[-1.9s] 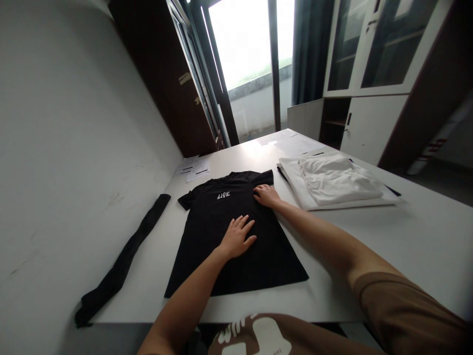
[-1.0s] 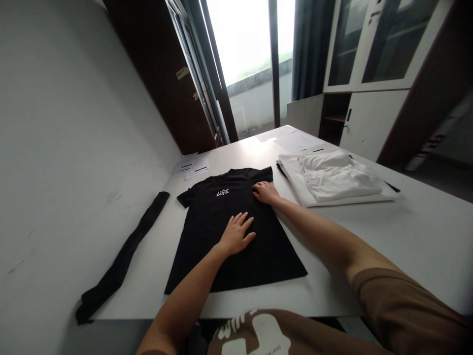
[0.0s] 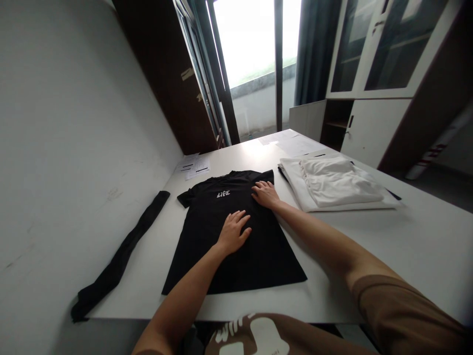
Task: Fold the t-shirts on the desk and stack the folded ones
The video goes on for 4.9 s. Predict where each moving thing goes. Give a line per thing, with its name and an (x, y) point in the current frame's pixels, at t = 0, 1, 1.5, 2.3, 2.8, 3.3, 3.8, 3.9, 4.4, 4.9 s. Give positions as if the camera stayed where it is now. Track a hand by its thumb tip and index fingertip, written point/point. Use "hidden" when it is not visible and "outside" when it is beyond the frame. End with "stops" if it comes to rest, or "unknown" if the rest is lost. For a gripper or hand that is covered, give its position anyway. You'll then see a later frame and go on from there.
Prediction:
left hand: (251, 230)/(252, 217) (275, 265)/(277, 238) (292, 290)/(295, 257) (290, 286)/(299, 267) (289, 286)/(299, 268) (277, 273)/(289, 274) (274, 269)/(284, 274) (273, 270)/(283, 274) (273, 266)/(288, 268) (275, 264)/(283, 266)
right hand: (252, 195)/(252, 189) (255, 193)/(256, 187) (264, 187)/(268, 182) (248, 192)/(247, 186) (267, 185)/(271, 180) (268, 187)/(267, 181) (264, 184)/(263, 178) (267, 179)/(266, 175) (265, 178)/(265, 176) (263, 176)/(263, 175)

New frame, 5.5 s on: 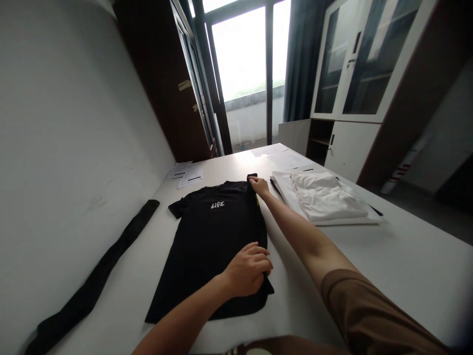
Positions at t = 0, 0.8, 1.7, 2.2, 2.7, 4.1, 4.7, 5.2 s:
black printed t-shirt: (217, 239) (204, 240) (200, 245) (203, 242) (203, 247) stops
left hand: (261, 274)/(269, 278) (225, 286)/(231, 289) (233, 281)/(236, 284) (248, 296)/(245, 285) (248, 304)/(244, 299) (229, 268)/(228, 248) (199, 244)/(197, 235) (183, 239)/(182, 230)
right hand: (251, 180)/(249, 178) (213, 179)/(213, 175) (220, 189)/(219, 190) (227, 190)/(226, 188) (232, 188)/(230, 185) (230, 226)/(227, 218) (228, 224)/(224, 215) (228, 218)/(225, 213)

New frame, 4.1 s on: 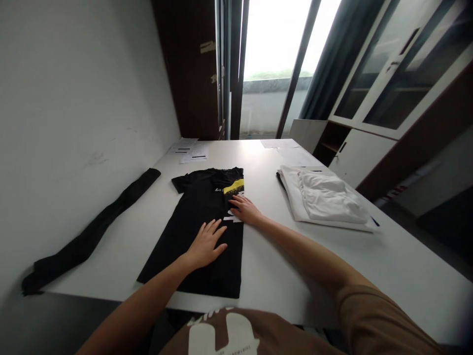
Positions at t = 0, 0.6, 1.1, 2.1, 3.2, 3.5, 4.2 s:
left hand: (225, 245)/(228, 228) (199, 219)/(198, 211) (183, 212)/(182, 204) stops
right hand: (231, 208)/(229, 200) (229, 206)/(226, 197) (231, 201)/(227, 196) (221, 214)/(216, 205) (226, 207)/(222, 199) stops

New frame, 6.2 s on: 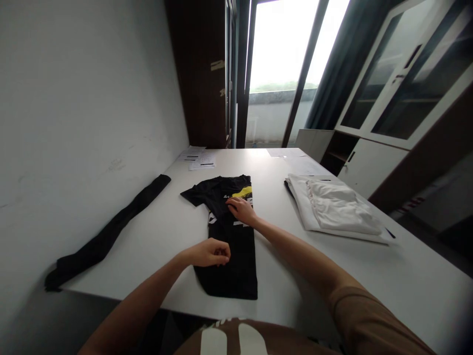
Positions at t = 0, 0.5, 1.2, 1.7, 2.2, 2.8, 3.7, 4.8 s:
left hand: (230, 263)/(227, 262) (218, 283)/(217, 283) (214, 275)/(211, 263) (210, 258)/(212, 261) (232, 270)/(236, 270) (245, 279)/(246, 279) (242, 282)/(243, 277) (243, 283)/(243, 277)
right hand: (229, 206)/(224, 204) (188, 200)/(189, 194) (193, 178)/(194, 178) (218, 164)/(217, 166) unknown

